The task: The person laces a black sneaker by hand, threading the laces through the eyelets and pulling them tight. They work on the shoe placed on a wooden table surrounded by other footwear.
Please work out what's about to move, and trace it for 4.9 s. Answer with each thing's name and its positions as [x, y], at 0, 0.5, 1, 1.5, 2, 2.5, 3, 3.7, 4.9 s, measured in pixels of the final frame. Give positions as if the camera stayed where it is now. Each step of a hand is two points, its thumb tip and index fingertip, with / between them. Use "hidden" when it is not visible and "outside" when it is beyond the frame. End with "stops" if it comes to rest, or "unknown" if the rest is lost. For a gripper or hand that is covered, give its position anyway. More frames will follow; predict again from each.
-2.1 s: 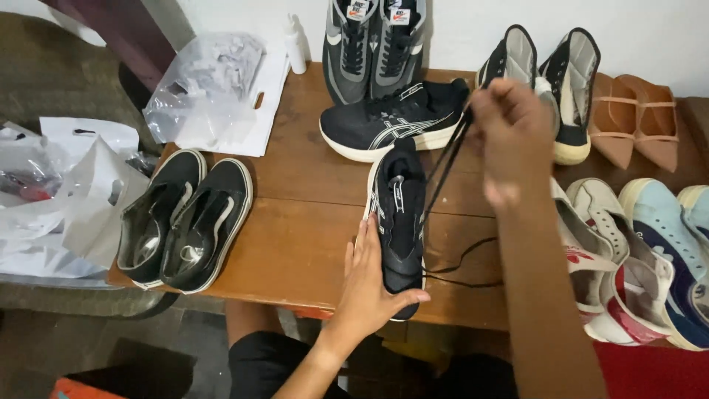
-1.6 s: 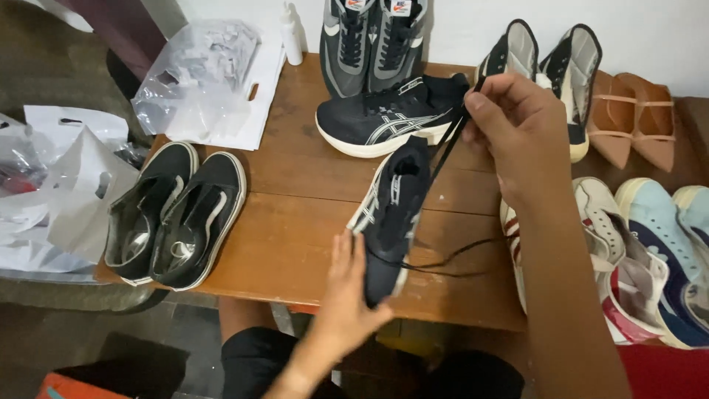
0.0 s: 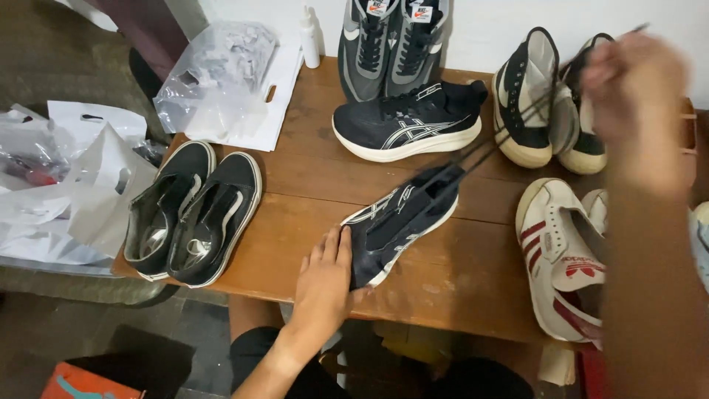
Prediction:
black running sneaker with white sole: [397, 225] [385, 234] stops
black shoelace: [504, 135] [526, 131] [510, 124] [394, 192] [396, 197] [395, 203] [395, 204] [395, 202] [398, 199]
left hand: [367, 290]/[345, 230] [340, 273]/[357, 215] [392, 215]/[395, 221] [403, 195]/[383, 209] [347, 209]/[347, 211] [344, 234]/[345, 220] [319, 223]/[317, 206] [325, 243]/[338, 241] [346, 218]/[361, 209]
right hand: [620, 46]/[611, 47] outside unknown

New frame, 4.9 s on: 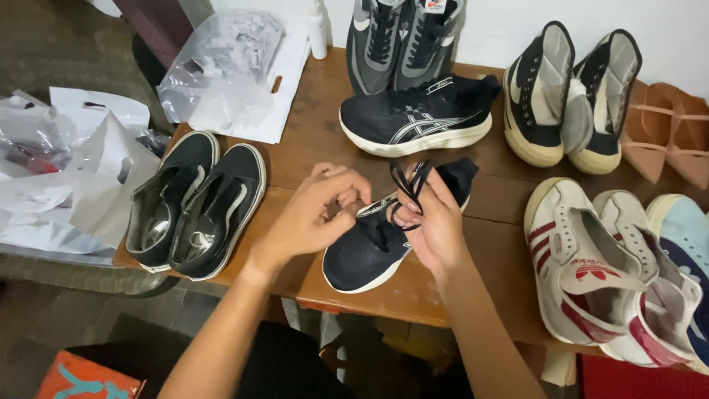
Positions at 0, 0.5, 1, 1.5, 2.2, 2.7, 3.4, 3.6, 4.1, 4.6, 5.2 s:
black running sneaker with white sole: [390, 229] [390, 229] [394, 226] [404, 222] [411, 234] [410, 233] [415, 224] [424, 226] [425, 225] [422, 221] [414, 232]
black shoelace: [405, 195] [408, 194] [403, 197] [465, 145] [459, 142] [455, 141] [456, 130] [464, 134] [456, 127] [453, 134] [531, 227]
left hand: [352, 213]/[368, 205] [304, 256]/[331, 224] [387, 268]/[351, 218] [378, 264]/[350, 224] [398, 294]/[388, 270] [404, 289]/[389, 257] [409, 282]/[385, 236] [424, 255]/[394, 200] [416, 244]/[402, 206] [421, 243]/[401, 203] [451, 184]/[445, 185]
right hand: [412, 175]/[412, 184] [416, 176]/[414, 183] [413, 177]/[410, 187] [486, 115]/[482, 123] [476, 116]/[474, 124] [469, 117]/[468, 122] [469, 97]/[464, 108] [480, 104]/[471, 109] [475, 85]/[470, 99] [465, 96]/[458, 107] [550, 193]/[539, 193]

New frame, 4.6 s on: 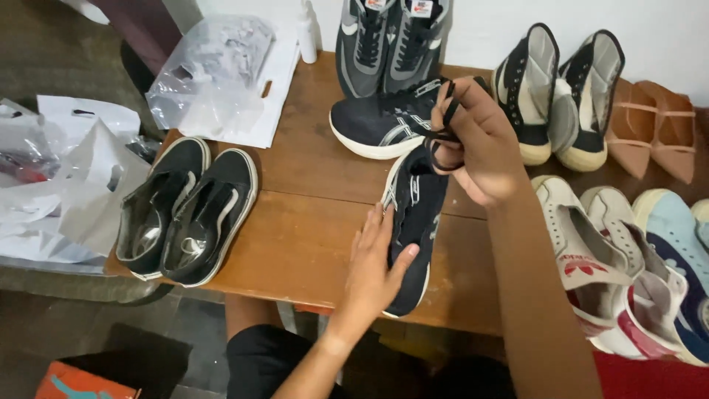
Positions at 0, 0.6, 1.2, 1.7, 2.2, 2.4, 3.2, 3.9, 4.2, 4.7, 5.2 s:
black shoelace: [440, 139] [518, 228] [526, 215] [451, 233] [442, 241] [437, 238] [441, 239] [441, 238] [441, 241] [447, 262] [435, 256]
left hand: [413, 246]/[393, 207] [441, 187]/[435, 188] [451, 248]/[454, 242] [428, 246]/[437, 233] [285, 221]/[284, 205] [292, 252]/[274, 233] [316, 247]/[317, 239] [367, 276]/[374, 271] [374, 287]/[379, 284] [375, 277]/[389, 253] [399, 234]/[429, 232]
right hand: [450, 101]/[444, 112] [535, 195]/[525, 194] [581, 199]/[551, 183] [468, 240]/[478, 221] [498, 250]/[488, 240] [519, 255]/[495, 244] [512, 256]/[486, 245] [515, 255]/[492, 244] [528, 241]/[500, 244] [508, 254]/[486, 230] [474, 291]/[457, 260]

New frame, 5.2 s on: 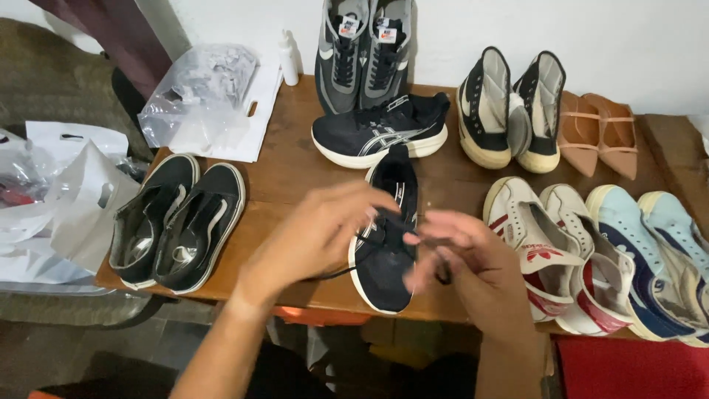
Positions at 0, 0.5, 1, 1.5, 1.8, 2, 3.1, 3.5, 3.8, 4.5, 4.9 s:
black shoelace: [401, 231] [379, 219] [371, 235] [368, 243] [369, 242] [368, 243] [326, 222] stops
left hand: [370, 215]/[395, 211] [288, 195]/[322, 170] [253, 187]/[274, 171] [222, 172]/[249, 152] [214, 170]/[227, 165] [236, 181]/[237, 179] [368, 230]/[369, 236] [370, 230]/[372, 233] [373, 230]/[370, 231] [376, 231]/[376, 233] [369, 230]/[373, 233]
right hand: [433, 256]/[419, 233] [470, 260]/[459, 240] [485, 272]/[471, 262] [471, 285]/[461, 276] [469, 290]/[462, 281] [468, 288]/[459, 280] [393, 243]/[388, 235] [393, 241]/[388, 232] [390, 237]/[388, 236] [383, 238]/[384, 237] [391, 237]/[389, 235]

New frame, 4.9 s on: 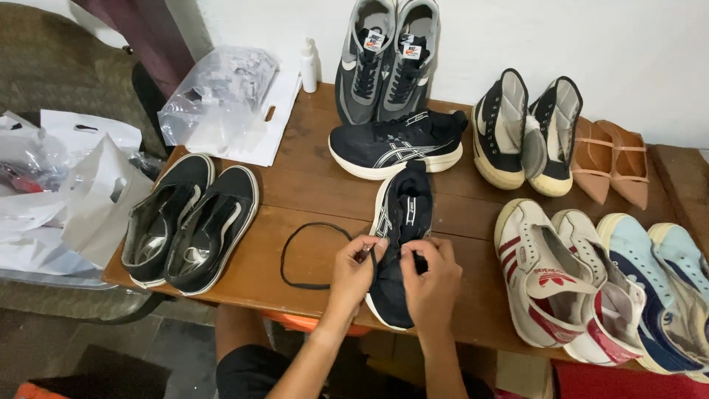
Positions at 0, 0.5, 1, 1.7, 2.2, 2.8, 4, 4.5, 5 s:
black shoelace: [341, 231] [367, 240] [370, 243] [368, 247] [397, 250] [399, 249] [422, 258] stops
left hand: [385, 241]/[388, 245] [321, 206]/[329, 213] [292, 223]/[308, 227] [315, 223]/[332, 199] [396, 256]/[396, 256] [391, 237]/[382, 240] [401, 223]/[402, 204] [402, 221]/[402, 202] [387, 219]/[386, 207]
right hand: [407, 250]/[405, 249] [465, 252]/[461, 249] [480, 255]/[471, 255] [456, 256]/[451, 253] [434, 262]/[430, 256] [450, 263]/[443, 253] [624, 321]/[624, 317] unknown

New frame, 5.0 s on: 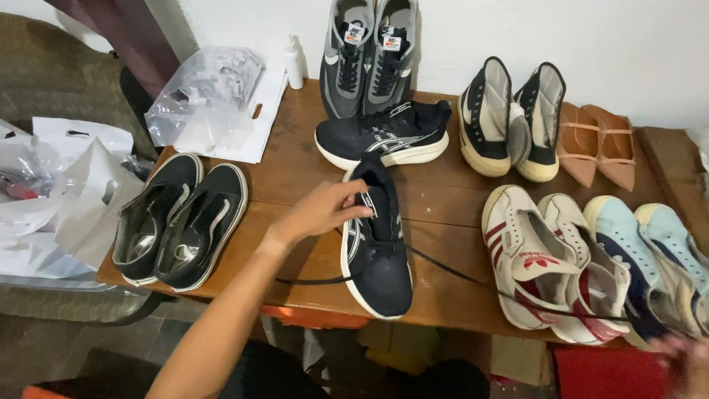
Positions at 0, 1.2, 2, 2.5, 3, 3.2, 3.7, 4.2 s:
black running sneaker with white sole: [376, 238] [371, 240] [358, 250] stops
black shoelace: [415, 252] [382, 246] [380, 255] [375, 258] [370, 254] [368, 258] [363, 254] [349, 260]
left hand: [369, 209]/[369, 198] [368, 245]/[380, 189] [379, 222]/[383, 217] [383, 221]/[365, 222] [386, 224]/[369, 226] [385, 222]/[365, 226] [357, 233]/[354, 231] [334, 259]/[341, 260]
right hand: [682, 336]/[683, 331] [401, 248]/[396, 247] [398, 248]/[393, 254] [390, 250]/[386, 255] [387, 254]/[385, 256] [382, 259]/[381, 259] [367, 262]/[367, 251] [362, 264]/[363, 261]

